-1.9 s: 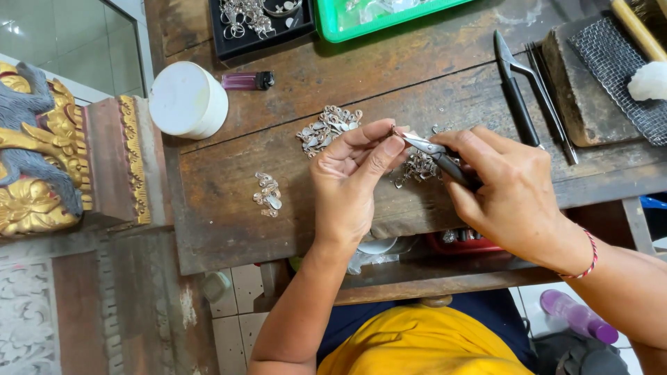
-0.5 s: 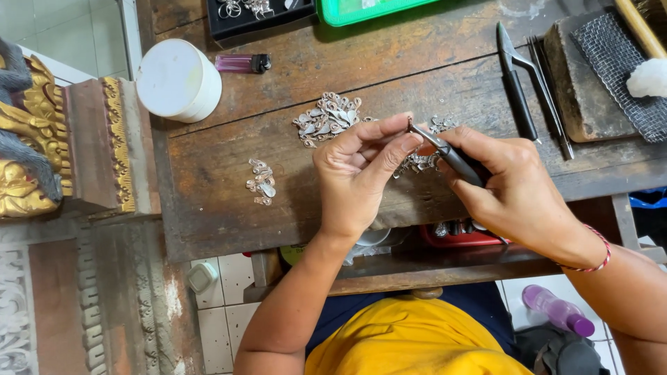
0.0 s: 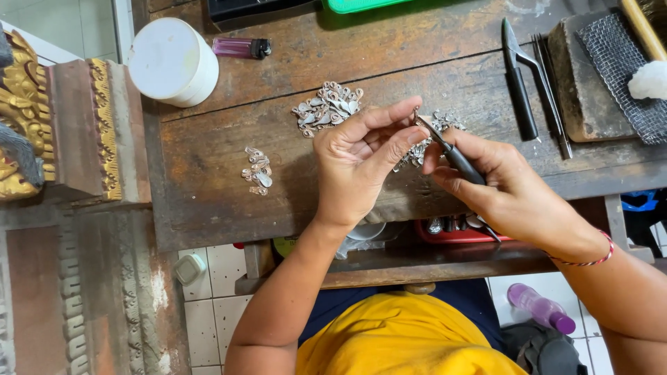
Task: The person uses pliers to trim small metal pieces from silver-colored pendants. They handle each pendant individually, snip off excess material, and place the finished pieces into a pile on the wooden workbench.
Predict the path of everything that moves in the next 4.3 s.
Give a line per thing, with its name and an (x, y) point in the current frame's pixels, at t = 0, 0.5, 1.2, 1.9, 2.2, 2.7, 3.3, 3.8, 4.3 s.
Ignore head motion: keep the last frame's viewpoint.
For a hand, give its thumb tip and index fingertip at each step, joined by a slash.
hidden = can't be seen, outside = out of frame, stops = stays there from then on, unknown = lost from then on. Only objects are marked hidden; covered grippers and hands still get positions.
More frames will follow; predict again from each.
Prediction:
black-handled cutting pliers: (461, 164) (450, 163) (495, 134) (502, 132) (470, 151) (450, 173) stops
small silver pendant: (416, 116) (407, 113) (435, 134) (450, 138) (408, 115) (396, 121) (397, 122) (402, 120) (401, 119)
left hand: (422, 140)/(412, 106) (412, 131)/(403, 99) (436, 143)/(421, 108) (445, 145)/(434, 124) (402, 122)/(406, 121) (390, 122)/(394, 128) (392, 126)/(400, 130) stops
right hand: (437, 178)/(430, 177) (426, 185)/(417, 178) (454, 133)/(456, 116) (457, 144)/(459, 142) (441, 171)/(443, 148) (424, 191)/(414, 180) (427, 191)/(411, 178) (423, 189)/(417, 188) (424, 192)/(408, 179)

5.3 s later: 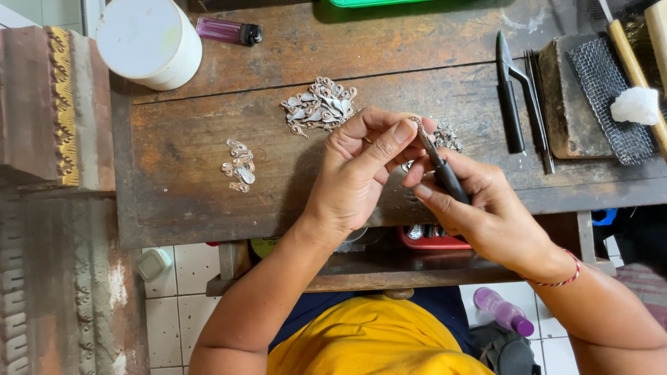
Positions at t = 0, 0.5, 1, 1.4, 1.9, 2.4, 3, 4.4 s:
black-handled cutting pliers: (448, 178) (464, 160) (453, 158) (451, 157) (449, 163) stops
small silver pendant: (416, 122) (394, 105) (404, 115) (406, 118) stops
left hand: (404, 133)/(407, 129) (385, 120)/(395, 92) (400, 128)/(406, 107) (407, 135)/(410, 119) (406, 135)/(409, 122) (406, 136)/(409, 121) (408, 137)/(413, 117) (410, 135)/(414, 108)
right hand: (417, 190)/(410, 188) (456, 152)/(447, 129) (464, 150)/(441, 119) (458, 147)/(439, 116) (458, 157)/(438, 127) (450, 149)/(435, 129) (451, 150)/(435, 128) (455, 167)/(435, 135)

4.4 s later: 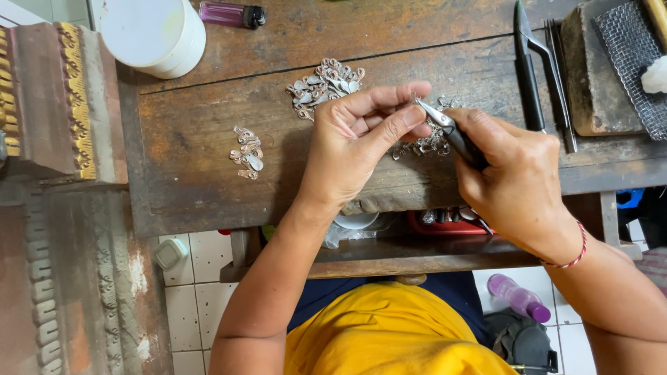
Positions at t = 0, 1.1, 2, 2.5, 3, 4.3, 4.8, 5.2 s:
black-handled cutting pliers: (463, 145) (472, 132) (465, 143) stops
left hand: (420, 116)/(425, 88) (417, 114)/(420, 90) (425, 128)/(425, 107) (427, 128)/(427, 106) (427, 130)/(425, 111) (421, 120)/(424, 98) (417, 111)/(412, 89) (417, 107)/(416, 86)
right hand: (469, 149)/(447, 117) (475, 128)/(459, 90) (465, 133)/(442, 103) (470, 149)/(448, 111) (473, 146)/(439, 107) (468, 156)/(443, 113) (471, 160)/(448, 117) (472, 157)/(445, 123)

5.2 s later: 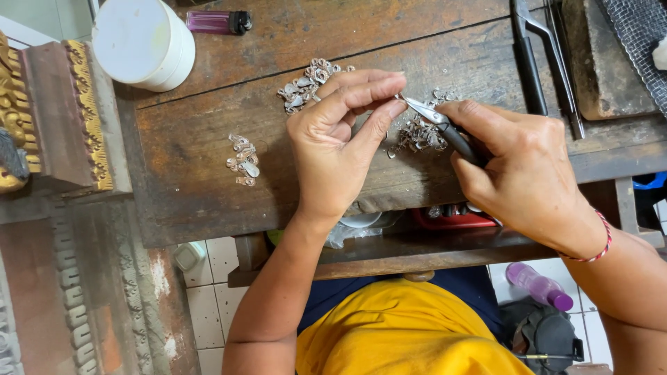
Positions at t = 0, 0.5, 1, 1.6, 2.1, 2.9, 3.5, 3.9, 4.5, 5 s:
black-handled cutting pliers: (460, 142) (462, 144) (463, 145) (567, 88) (590, 87) (564, 82) (551, 141) (544, 143) (547, 158) (530, 165)
small silver pendant: (399, 96) (400, 97) (399, 98) (394, 93) (392, 79) (313, 68) (233, 57) hidden hidden hidden
pile of silver pendants: (310, 84) (310, 84) (310, 84) (310, 84) (310, 84) (310, 84) (310, 84) (310, 84) (322, 98) (312, 98)
left hand: (403, 104)/(398, 84) (405, 109)/(398, 84) (405, 112)/(395, 86) (405, 109)/(387, 84) (394, 100)/(378, 56) (374, 78)/(384, 73) (224, 75)/(219, 58) (278, 93)/(270, 76) (330, 98)/(331, 89) (350, 79)/(349, 71)
right hand: (467, 151)/(436, 117) (460, 154)/(428, 124) (438, 157)/(425, 147) (510, 108)/(520, 84) (582, 82)/(574, 38) (564, 79)/(527, 42) (587, 112)/(547, 78) (573, 112)/(535, 99) (568, 134)/(534, 126) (550, 163)/(517, 153)

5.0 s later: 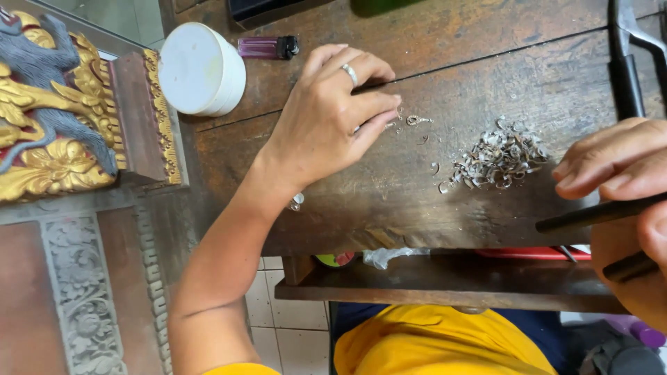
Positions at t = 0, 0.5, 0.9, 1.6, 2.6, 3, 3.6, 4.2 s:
black-handled cutting pliers: (615, 229) (593, 305) (595, 314) (625, 251) hidden hidden (646, 337) (625, 325)
pile of silver pendants: (355, 126) (347, 125) (341, 125) (332, 127) stops
left hand: (396, 108)/(395, 101) (413, 114)/(408, 101) (377, 115)/(368, 103) (445, 210)/(405, 84) (349, 194)/(330, 155) (279, 281)/(256, 226) (517, 314)/(474, 211) (499, 286)/(481, 237)
right hand: (645, 234)/(599, 209) (595, 270)/(594, 265) (610, 295)/(586, 274) (624, 234)/(640, 227) unknown

